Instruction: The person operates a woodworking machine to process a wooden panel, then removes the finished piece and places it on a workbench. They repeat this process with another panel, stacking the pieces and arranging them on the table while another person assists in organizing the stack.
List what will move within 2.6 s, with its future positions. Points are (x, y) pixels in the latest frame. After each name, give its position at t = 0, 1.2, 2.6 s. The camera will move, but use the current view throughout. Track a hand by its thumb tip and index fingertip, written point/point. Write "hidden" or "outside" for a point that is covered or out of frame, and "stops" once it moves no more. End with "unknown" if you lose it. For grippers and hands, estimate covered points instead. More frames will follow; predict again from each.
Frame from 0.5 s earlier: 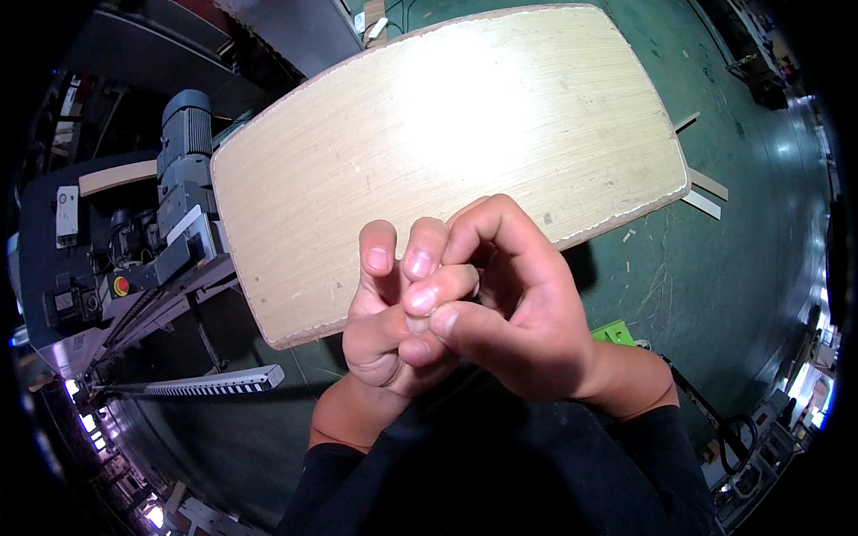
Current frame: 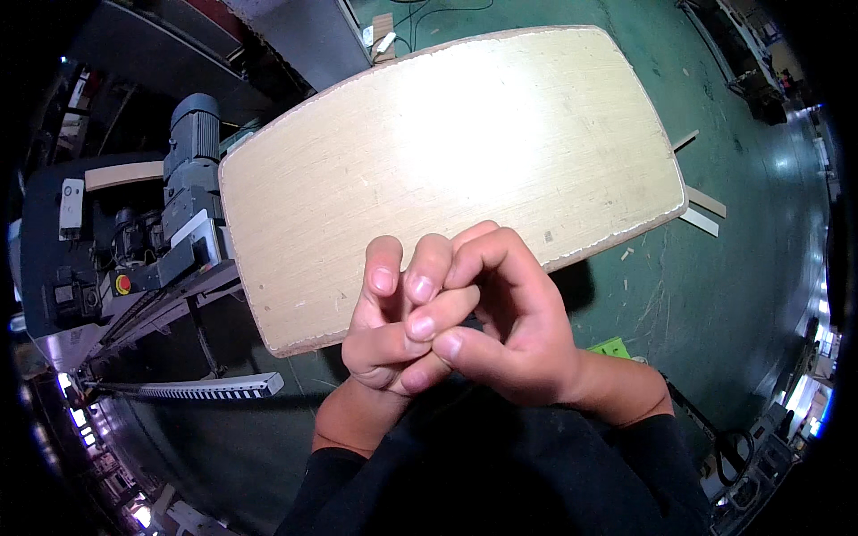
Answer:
left hand: (408, 341)/(376, 270) (374, 319)/(372, 306) (598, 129)/(597, 122)
right hand: (443, 345)/(448, 282) (431, 350)/(428, 309) (674, 233)/(672, 231)

